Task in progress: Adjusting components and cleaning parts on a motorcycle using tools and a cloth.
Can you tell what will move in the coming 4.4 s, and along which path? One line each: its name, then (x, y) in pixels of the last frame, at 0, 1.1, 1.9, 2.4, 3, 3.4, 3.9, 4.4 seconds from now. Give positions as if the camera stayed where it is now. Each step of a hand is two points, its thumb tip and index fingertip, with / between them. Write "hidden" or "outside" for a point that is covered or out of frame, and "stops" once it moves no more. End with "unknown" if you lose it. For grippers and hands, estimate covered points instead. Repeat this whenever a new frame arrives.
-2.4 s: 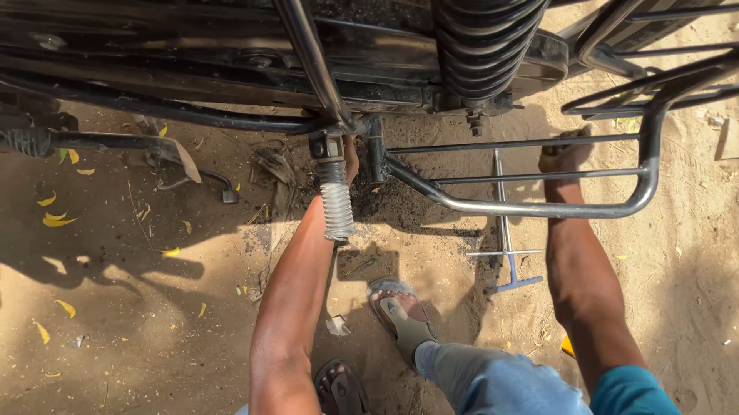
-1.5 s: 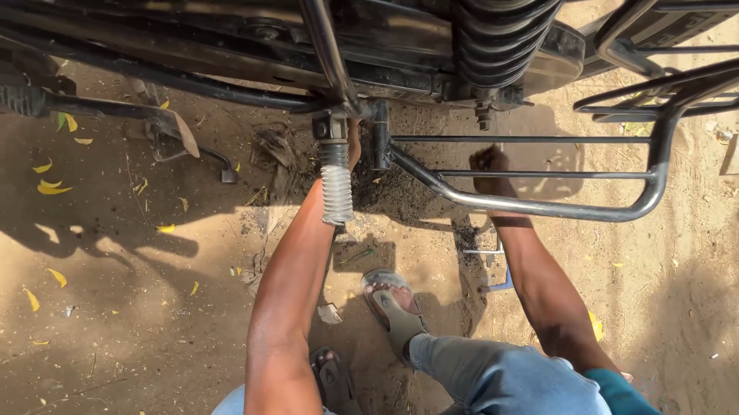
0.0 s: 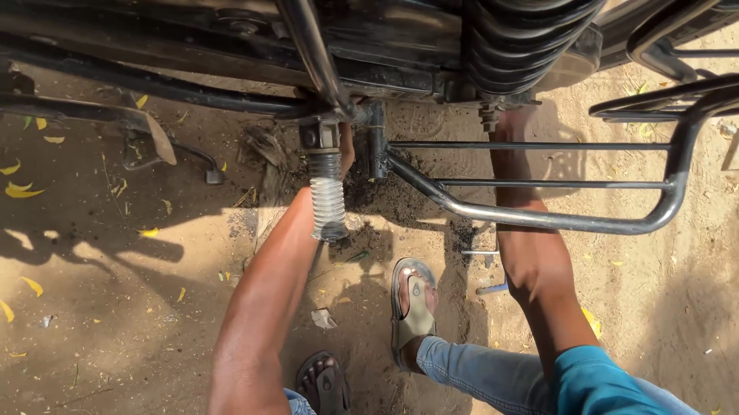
left hand: (322, 127)/(332, 111) (339, 111)/(348, 96) (354, 93)/(363, 85) (344, 89)/(348, 80) (359, 86)/(363, 84) (363, 89)/(364, 89) (347, 88)/(349, 85) (348, 100)/(352, 85)
right hand: (540, 109)/(526, 107) (518, 105)/(510, 103) (488, 99)/(494, 94) (492, 93)/(495, 92) (488, 96)/(490, 96) (493, 100)/(489, 97) (478, 101)/(482, 102) (477, 103)/(465, 101)

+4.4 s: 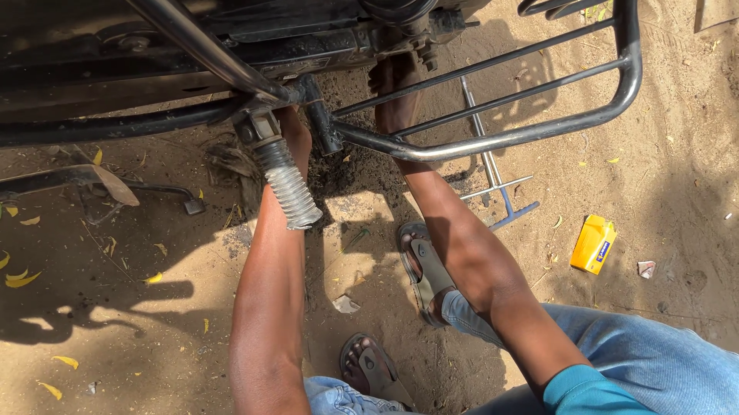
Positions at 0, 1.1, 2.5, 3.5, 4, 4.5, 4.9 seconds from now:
silver T-handle socket wrench: (479, 151) (479, 151) (484, 149) (438, 169) (413, 180) (410, 171) (412, 171)
left hand: (289, 114)/(287, 98) (292, 121)/(289, 99) (274, 95)/(264, 85) (379, 127)/(378, 134) (386, 106)/(389, 98) (381, 97)/(390, 90) (383, 100)/(389, 95)
right hand: (387, 58)/(378, 62) (378, 60)/(368, 70) (520, 179)/(521, 177) (431, 217)/(427, 212) (413, 234)/(413, 225) (411, 226)/(409, 220) (419, 225)/(409, 224)

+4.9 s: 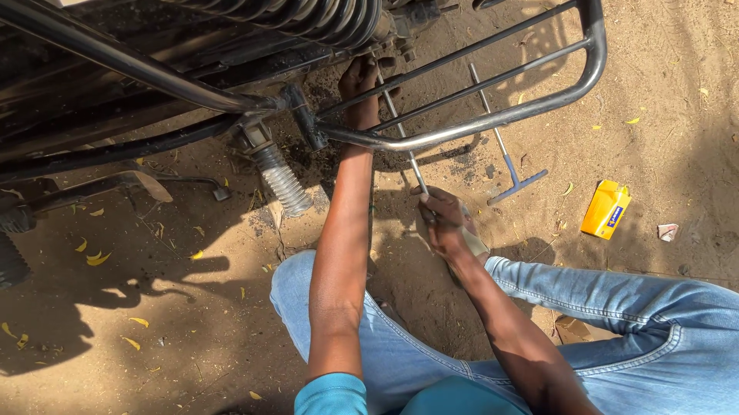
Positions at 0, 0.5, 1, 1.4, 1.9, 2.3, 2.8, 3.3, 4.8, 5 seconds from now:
silver T-handle socket wrench: (403, 141) (404, 151) (413, 144) (413, 144) (414, 135) (410, 150) (422, 142) (415, 140) (447, 131) (450, 141)
left hand: (373, 59)/(380, 51) (376, 55)/(377, 55) (381, 54)/(377, 56) (381, 44)/(379, 44) (385, 33)/(377, 48) (389, 32)/(394, 46) (388, 30)/(391, 40) (388, 32)/(388, 43) outside/(406, 4) outside/(403, 12)
right hand: (425, 195)/(416, 193) (442, 207)/(425, 211) (432, 223)/(441, 204) (427, 206)/(433, 186) (439, 201)/(434, 199) (449, 212)/(466, 201) (478, 178)/(465, 201) (454, 188)/(457, 196) (488, 161)/(466, 167) (451, 210)/(493, 189)

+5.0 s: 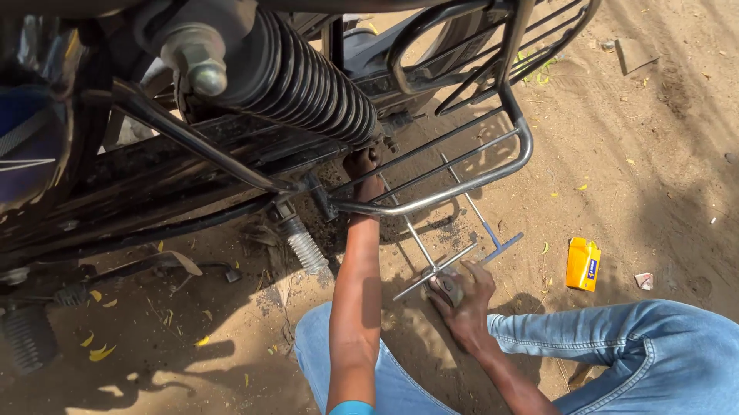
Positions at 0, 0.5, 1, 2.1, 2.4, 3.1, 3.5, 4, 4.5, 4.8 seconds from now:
silver T-handle socket wrench: (410, 227) (399, 212) (406, 212) (399, 213) (384, 210) (259, 269) (157, 274) (120, 304) (120, 316) (118, 312)
left hand: (368, 140)/(363, 151) (365, 139)/(366, 145) (365, 138)/(368, 146) (358, 136)/(371, 141) (353, 145)/(366, 147) (225, 245)/(234, 255) (98, 320)/(117, 306) (162, 414)/(158, 374) (146, 402)/(153, 379) (132, 411)/(154, 388)
right hand: (429, 285)/(458, 262) (423, 258)/(422, 271) (440, 235)/(427, 234) (419, 234)/(415, 243) (399, 252)/(398, 258) (285, 298)/(287, 300) (203, 308)/(210, 318) (154, 323)/(159, 332) (127, 345)/(142, 343) (126, 348)/(136, 342)

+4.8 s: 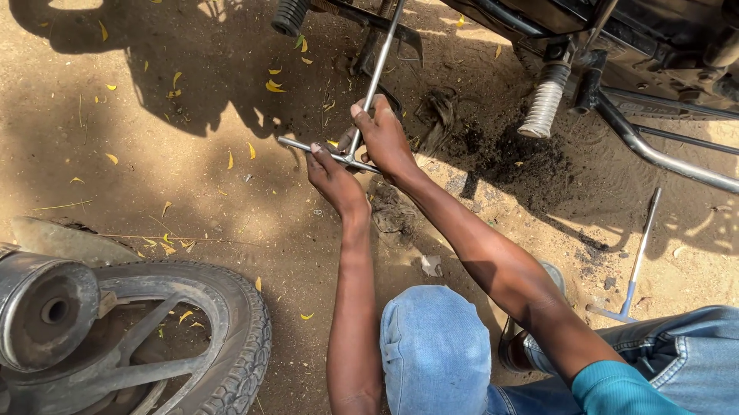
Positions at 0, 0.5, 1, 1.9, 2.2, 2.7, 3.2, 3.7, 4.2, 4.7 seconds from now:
silver T-handle socket wrench: (376, 78) (365, 83) (365, 82) (366, 81) (368, 78) (365, 85) (377, 73) (378, 66) (377, 90) (358, 102)
left hand: (314, 145)/(333, 149) (301, 142)/(325, 147) (300, 139)/(325, 144) (307, 145)/(325, 142) (314, 151)/(330, 148) (306, 150)/(323, 150) (322, 148)/(283, 137) (367, 138)/(371, 137) (309, 156)/(280, 140) (326, 148)/(324, 132)
right hand: (355, 105)/(357, 109) (347, 109)/(353, 109) (347, 106)/(351, 105) (357, 89)/(353, 81) (362, 81)/(358, 77) (355, 83)/(356, 78) (380, 54)/(374, 61) (380, 59)/(369, 63) (381, 62)/(372, 66) (362, 71)/(355, 74)

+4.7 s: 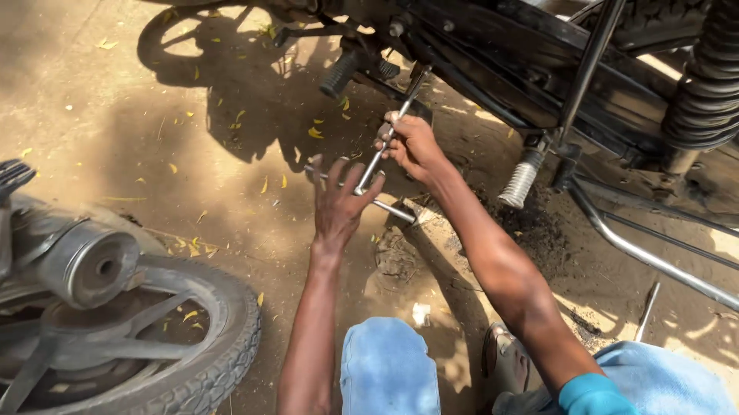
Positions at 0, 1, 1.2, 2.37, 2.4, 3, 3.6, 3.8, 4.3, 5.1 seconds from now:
silver T-handle socket wrench: (387, 138) (388, 150) (399, 146) (396, 152) (395, 152) (393, 146) (399, 151) (398, 154) (396, 152) (386, 144)
left hand: (354, 172)/(354, 159) (342, 188)/(346, 192) (385, 198)/(370, 187) (360, 199)/(342, 199) (358, 199)/(343, 199) (366, 191)/(375, 192) (345, 187)/(358, 178) (351, 188)/(367, 191) (339, 181)/(357, 186) (345, 192)/(355, 183)
right hand: (394, 114)/(387, 116) (395, 117)/(397, 120) (406, 113)/(402, 116) (412, 113)/(407, 119) (413, 113)/(408, 118) (411, 111)/(407, 115) (418, 117)/(415, 122) (416, 122)/(412, 126) (414, 120)/(411, 128) (411, 105)/(404, 119)

